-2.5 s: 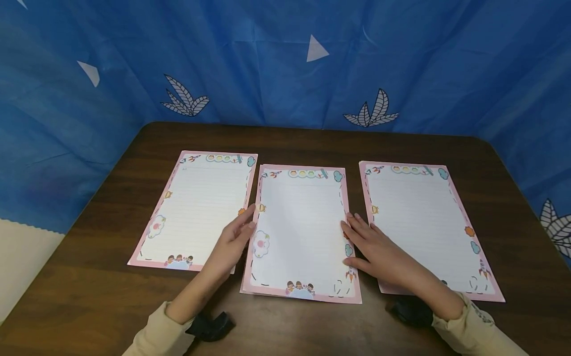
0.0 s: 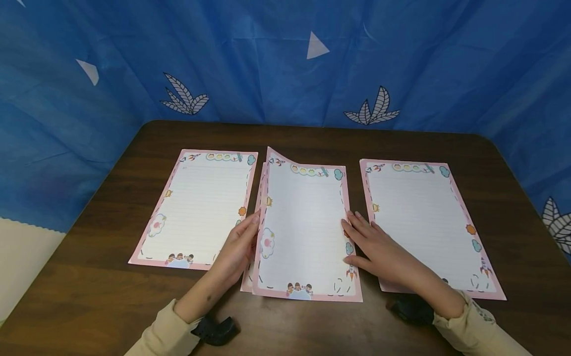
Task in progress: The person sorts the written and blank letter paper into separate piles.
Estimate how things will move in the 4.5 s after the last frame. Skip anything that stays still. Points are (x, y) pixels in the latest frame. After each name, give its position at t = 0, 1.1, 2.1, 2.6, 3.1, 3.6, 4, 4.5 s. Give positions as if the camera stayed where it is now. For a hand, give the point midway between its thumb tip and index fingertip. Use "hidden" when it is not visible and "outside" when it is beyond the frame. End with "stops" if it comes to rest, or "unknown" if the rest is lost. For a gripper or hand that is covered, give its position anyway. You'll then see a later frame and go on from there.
pink-bordered letter paper: (306, 228) (306, 227) (305, 221) (304, 218) (303, 215) (307, 210) (322, 200) (372, 199)
left hand: (262, 215) (266, 218) (256, 226) (254, 226) (253, 225) (254, 219) (264, 212) (309, 207)

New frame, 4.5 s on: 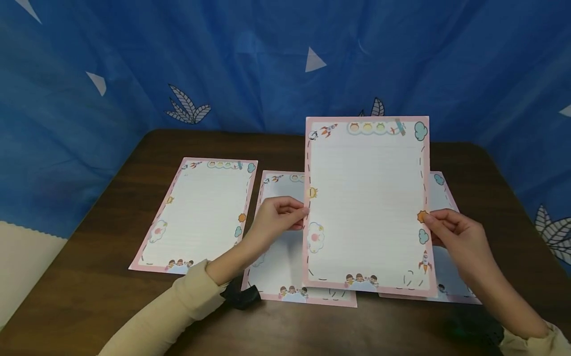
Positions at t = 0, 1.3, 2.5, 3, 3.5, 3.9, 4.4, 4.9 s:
pink-bordered letter paper: (368, 206) (421, 231) (416, 232) stops
left hand: (307, 213) (371, 231) (292, 197) (242, 222) (243, 224) (243, 224) (248, 225) (259, 230)
right hand: (427, 219) (477, 240) (486, 236) (378, 234) (346, 250) (346, 251) unknown

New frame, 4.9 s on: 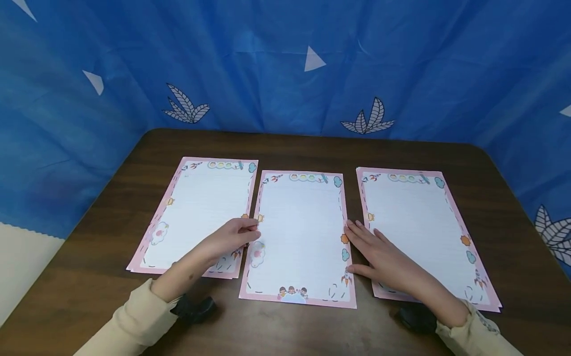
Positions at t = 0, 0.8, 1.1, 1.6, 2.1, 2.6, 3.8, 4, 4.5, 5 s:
left hand: (258, 230) (251, 237) (245, 235) (246, 231) (253, 241) (258, 242) (271, 244) (274, 248) (278, 274) (259, 263)

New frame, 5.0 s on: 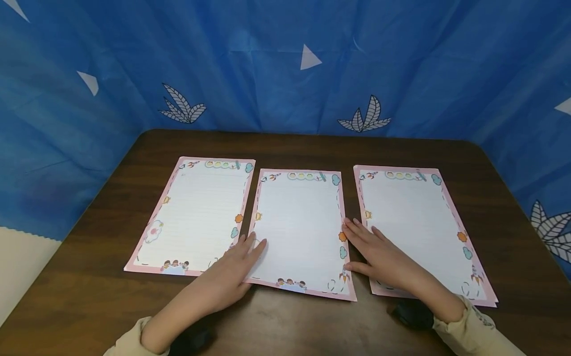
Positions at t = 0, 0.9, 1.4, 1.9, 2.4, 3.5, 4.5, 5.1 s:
pink-bordered letter paper: (300, 229) (299, 231) (299, 224) (305, 213) (330, 207) (430, 212) (418, 228) (414, 227)
left hand: (257, 262) (250, 220) (251, 222) (249, 220) (272, 215) (370, 207) (372, 228) (369, 222)

